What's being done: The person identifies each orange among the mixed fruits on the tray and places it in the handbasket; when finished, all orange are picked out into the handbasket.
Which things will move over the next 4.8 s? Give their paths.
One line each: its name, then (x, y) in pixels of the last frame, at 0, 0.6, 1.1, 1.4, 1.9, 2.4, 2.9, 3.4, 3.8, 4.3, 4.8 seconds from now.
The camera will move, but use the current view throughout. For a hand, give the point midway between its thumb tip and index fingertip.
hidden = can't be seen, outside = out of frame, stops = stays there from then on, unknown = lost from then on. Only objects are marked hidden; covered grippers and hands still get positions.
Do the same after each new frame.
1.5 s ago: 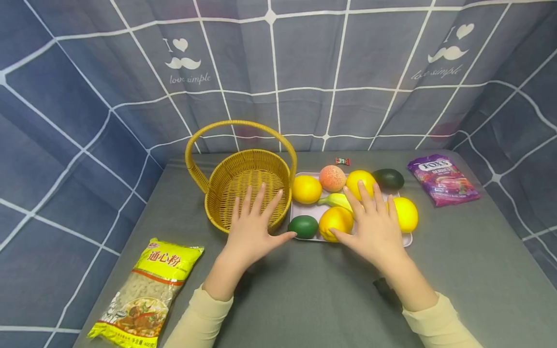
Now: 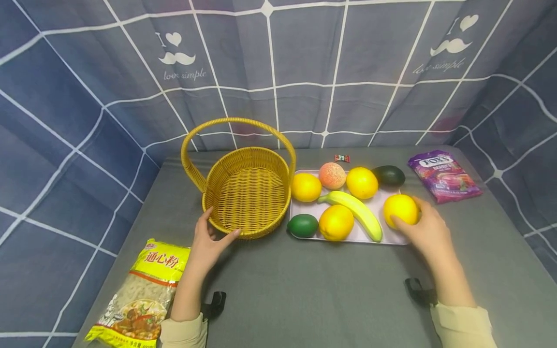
orange: (400, 212) (401, 212) (401, 204) (382, 196) (335, 192) (290, 196) (260, 194) (244, 198) (238, 204) (235, 205) (233, 211)
right hand: (405, 207) (407, 208) (407, 200) (388, 192) (337, 189) (289, 193) (260, 190) (242, 193) (235, 197) (232, 200) (232, 200)

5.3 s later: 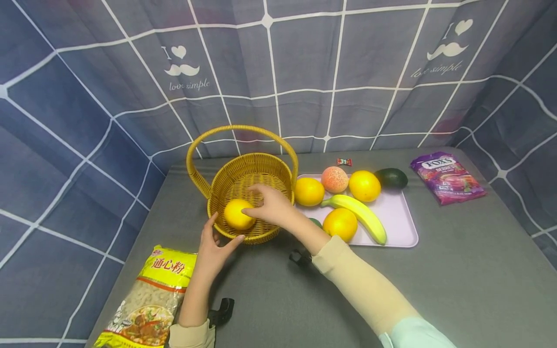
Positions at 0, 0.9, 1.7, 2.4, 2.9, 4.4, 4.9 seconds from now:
orange: (339, 225) (339, 225) (339, 225) (339, 225) (342, 219) (275, 201) (271, 203)
right hand: (242, 201) (311, 194) (343, 214) (338, 222) (341, 214) (270, 199) (264, 200)

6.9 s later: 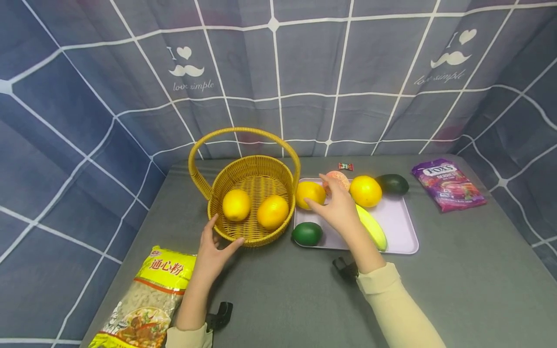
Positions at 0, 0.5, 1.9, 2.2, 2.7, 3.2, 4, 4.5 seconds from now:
orange: (310, 195) (310, 195) (310, 194) (310, 192) (316, 187) (318, 185) (279, 201) (256, 213)
right hand: (311, 188) (314, 190) (308, 192) (309, 192) (316, 187) (320, 186) (280, 200) (255, 212)

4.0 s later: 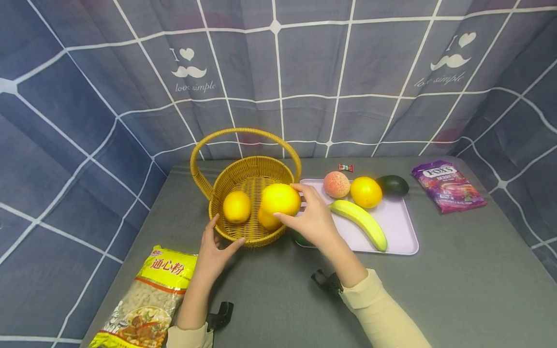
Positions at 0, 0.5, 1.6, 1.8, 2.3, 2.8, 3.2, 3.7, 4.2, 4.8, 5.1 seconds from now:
orange: (280, 201) (257, 213) (244, 221) stops
right hand: (281, 200) (256, 212) (242, 222) (242, 223) (241, 223) (244, 222) (252, 217) (277, 206) (326, 185) (365, 181) (372, 182)

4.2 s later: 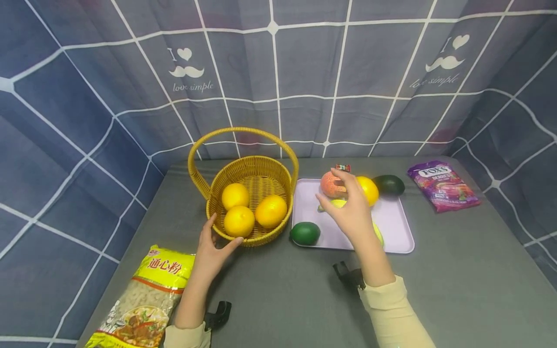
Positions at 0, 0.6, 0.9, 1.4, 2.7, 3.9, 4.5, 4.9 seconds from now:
orange: (366, 190) (366, 190) (366, 190) (366, 190) (362, 192) (350, 181) (320, 183) (297, 188)
right hand: (323, 184) (361, 180) (368, 181) (371, 185) (368, 189) (356, 182) (326, 185) (301, 190)

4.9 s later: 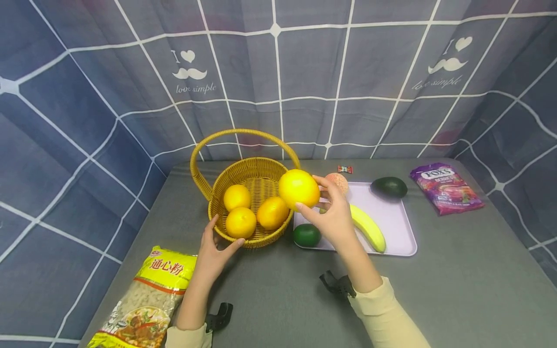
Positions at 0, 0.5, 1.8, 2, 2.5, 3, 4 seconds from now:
orange: (298, 189) (279, 193) (261, 183) (259, 184) (257, 185) (261, 189) (263, 189)
right hand: (303, 191) (282, 192) (260, 181) (259, 182) stops

